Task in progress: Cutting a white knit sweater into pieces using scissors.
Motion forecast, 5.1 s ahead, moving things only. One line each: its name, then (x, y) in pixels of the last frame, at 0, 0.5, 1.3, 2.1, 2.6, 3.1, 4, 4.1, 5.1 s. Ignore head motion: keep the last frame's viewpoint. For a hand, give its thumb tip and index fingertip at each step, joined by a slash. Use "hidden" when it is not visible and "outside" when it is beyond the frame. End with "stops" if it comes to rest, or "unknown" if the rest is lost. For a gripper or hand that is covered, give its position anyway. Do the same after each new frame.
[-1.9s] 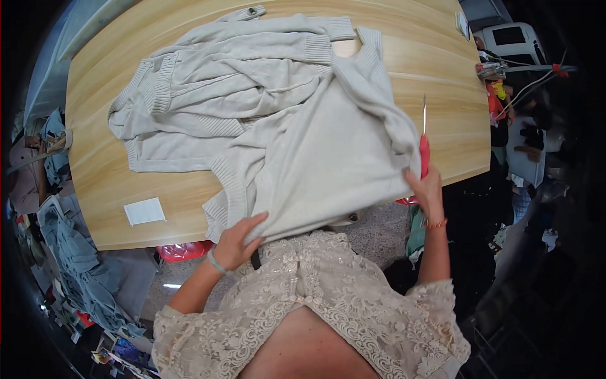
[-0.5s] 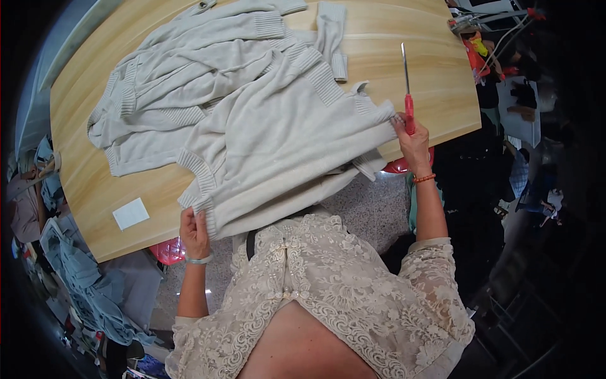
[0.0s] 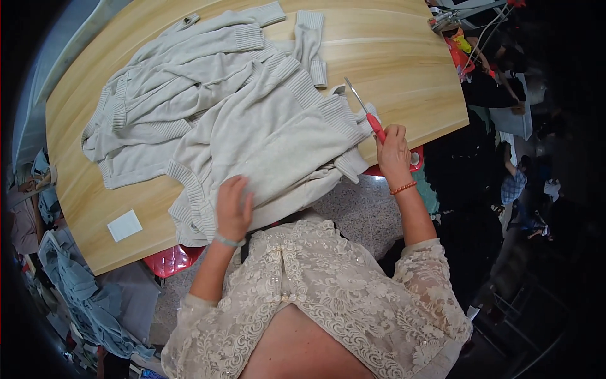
red air blow gun with metal nozzle: (374, 123) (366, 156) (303, 182) (302, 194) (262, 214) (327, 181) (297, 146) (295, 145) (264, 87)
off-white knit cardigan: (270, 152) (265, 145) (262, 146) (265, 157) (264, 154) (257, 150) (257, 159) (255, 158) (265, 159)
left hand: (250, 196)/(245, 179) (339, 144)/(334, 120) (343, 142)/(338, 118) (253, 203)/(235, 179) (216, 217)/(197, 201) (299, 160)/(292, 134) (185, 172)/(171, 161) (184, 171)/(173, 163) (227, 200)/(224, 187)
right hand: (377, 139)/(387, 129) (367, 168)/(374, 163) (317, 193)/(322, 183) (316, 203)/(317, 192) (281, 220)/(277, 210) (334, 192)/(333, 179) (307, 151)/(294, 139) (303, 150)/(292, 138) (282, 110)/(278, 91)

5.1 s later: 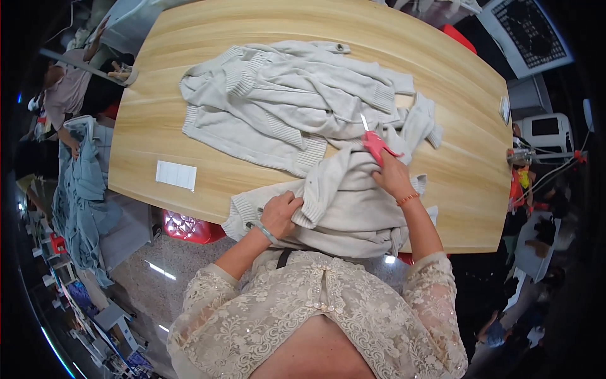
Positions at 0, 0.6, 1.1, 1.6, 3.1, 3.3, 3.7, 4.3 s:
red air blow gun with metal nozzle: (374, 145) (362, 204) (419, 174) (390, 88) (365, 90) (400, 97) (403, 223) (356, 234)
off-white knit cardigan: (341, 201) (326, 212) (267, 232) stops
off-white knit cardigan: (308, 95) (308, 95) (308, 95) (314, 99) (308, 121) (310, 122) (324, 175) (326, 170)
left hand: (293, 216)/(299, 204) (262, 232)/(249, 196) (245, 181)/(241, 171) (263, 70)/(254, 56) (256, 168)/(263, 156) (253, 167)/(257, 155) (239, 216)/(250, 208) (269, 208)/(267, 190)
right hand: (377, 171)/(382, 155) (361, 226)/(370, 217) (417, 194)/(421, 188) (381, 106)/(393, 98) (373, 119)/(374, 103) (405, 123)/(405, 108) (407, 243)/(414, 229) (372, 241)/(366, 227)

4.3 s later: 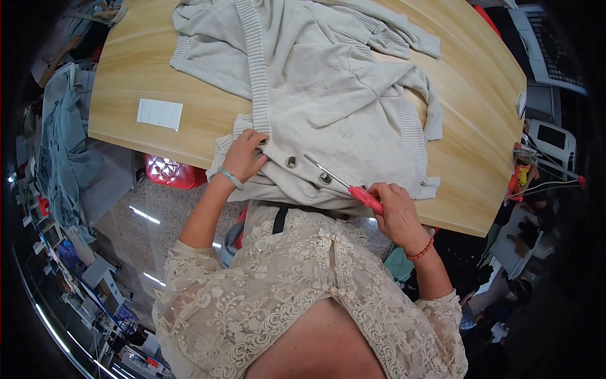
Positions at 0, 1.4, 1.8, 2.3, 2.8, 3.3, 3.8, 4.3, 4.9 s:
red air blow gun with metal nozzle: (363, 196) (370, 225) (367, 228) (393, 238) (384, 242) (389, 256) (401, 259) (419, 236) (404, 184)
left hand: (265, 154)/(265, 134) (312, 181)/(309, 162) (318, 187)/(319, 175) (348, 192)/(355, 166) (351, 191)/(357, 183) (368, 200)/(374, 194) (392, 197)/(392, 194) (289, 69)/(281, 45) (265, 69)/(274, 59)
right hand: (378, 207)/(375, 190) (373, 237)/(373, 220) (371, 243)/(375, 229) (391, 248)/(394, 235) (384, 255)/(388, 246) (388, 268)/(393, 262) (396, 268)/(402, 263) (414, 244)/(419, 232) (394, 188)/(400, 187)

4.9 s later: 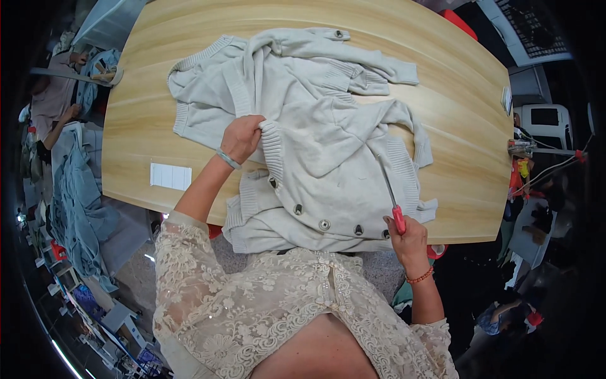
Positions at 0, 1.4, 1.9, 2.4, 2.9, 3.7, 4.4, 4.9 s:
red air blow gun with metal nozzle: (399, 217) (453, 47) (379, 214) (415, 227) (438, 193) (418, 255) (367, 247) (394, 258)
off-white knit cardigan: (327, 161) (375, 187) (333, 165) (347, 168) (342, 181) (342, 170) (332, 170) (328, 177)
left hand: (259, 132)/(266, 121) (357, 241)/(363, 214) (275, 206)/(288, 187) (261, 211)/(264, 204) (248, 210)/(247, 202) (389, 231)/(399, 211) (388, 229)/(400, 213) (353, 235)/(358, 205)
right hand: (390, 222)/(395, 219) (446, 73)/(453, 50) (373, 240)/(386, 216) (410, 245)/(418, 232) (436, 207)/(439, 207) (415, 268)/(422, 261) (376, 261)/(381, 249) (394, 270)/(399, 259)

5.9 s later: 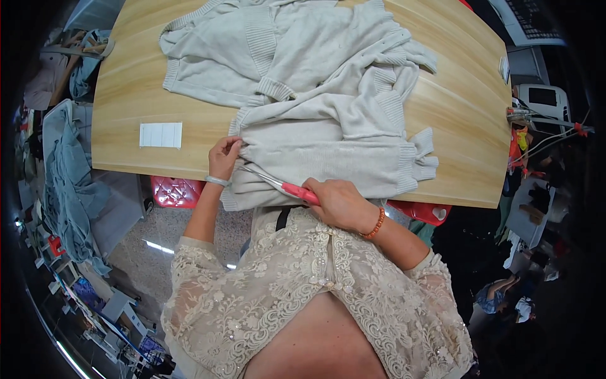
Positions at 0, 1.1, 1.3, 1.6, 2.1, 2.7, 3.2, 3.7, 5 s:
red air blow gun with metal nozzle: (297, 191) (354, 116) (351, 122) (367, 121) (327, 107) (373, 96) (356, 44) (348, 115) (420, 42)
off-white knit cardigan: (327, 133) (325, 126) (332, 127) (333, 117) (309, 124) (317, 101) (319, 111) (312, 139) (310, 190)
off-white knit cardigan: (227, 52) (227, 52) (227, 52) (227, 52) (227, 52) (254, 8) outside outside (327, 6)
left hand: (240, 143)/(239, 137) (244, 197)/(243, 185) (257, 149)/(251, 129) (298, 127)/(299, 113) (249, 123)/(241, 101) (321, 35)/(305, 21) (271, 40)/(266, 26) (244, 13)/(236, 12) (218, 67)/(225, 46)
right hand: (314, 203)/(313, 189) (362, 127)/(357, 109) (358, 134)/(353, 115) (371, 131)/(366, 111) (335, 117)/(329, 100) (374, 103)/(377, 89) (355, 54)/(357, 40) (350, 125)/(347, 108) (414, 66)/(419, 54)

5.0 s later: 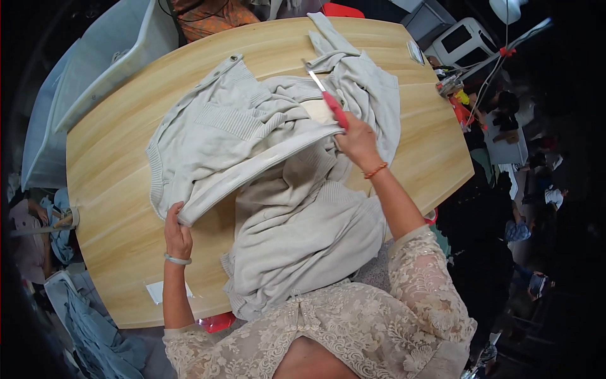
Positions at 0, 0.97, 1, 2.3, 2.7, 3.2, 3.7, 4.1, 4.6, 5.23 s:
red air blow gun with metal nozzle: (333, 105) (388, 177) (393, 179) (396, 243) (346, 266) (329, 275) (401, 238) (366, 176) (217, 119) (199, 110)
off-white knit cardigan: (241, 137) (294, 237) (299, 236) (260, 231) (265, 222) (279, 216) (259, 216) (254, 201) (236, 193) (221, 192)
left hand: (184, 223)/(178, 203) (239, 292)/(233, 287) (238, 291)/(231, 284) (349, 242)/(335, 218) (270, 274)/(261, 257) (264, 270)/(258, 258) (348, 218)/(338, 199) (211, 213)/(202, 206) (191, 243)/(180, 238) (224, 264)/(218, 253)
right hand: (339, 132)/(339, 117) (400, 183)/(402, 178) (403, 185)/(405, 179) (399, 250)/(396, 240) (361, 271)/(356, 261) (347, 282)/(336, 271) (404, 249)/(407, 239) (363, 188)/(373, 186) (215, 132)/(230, 136) (193, 134)/(208, 116)

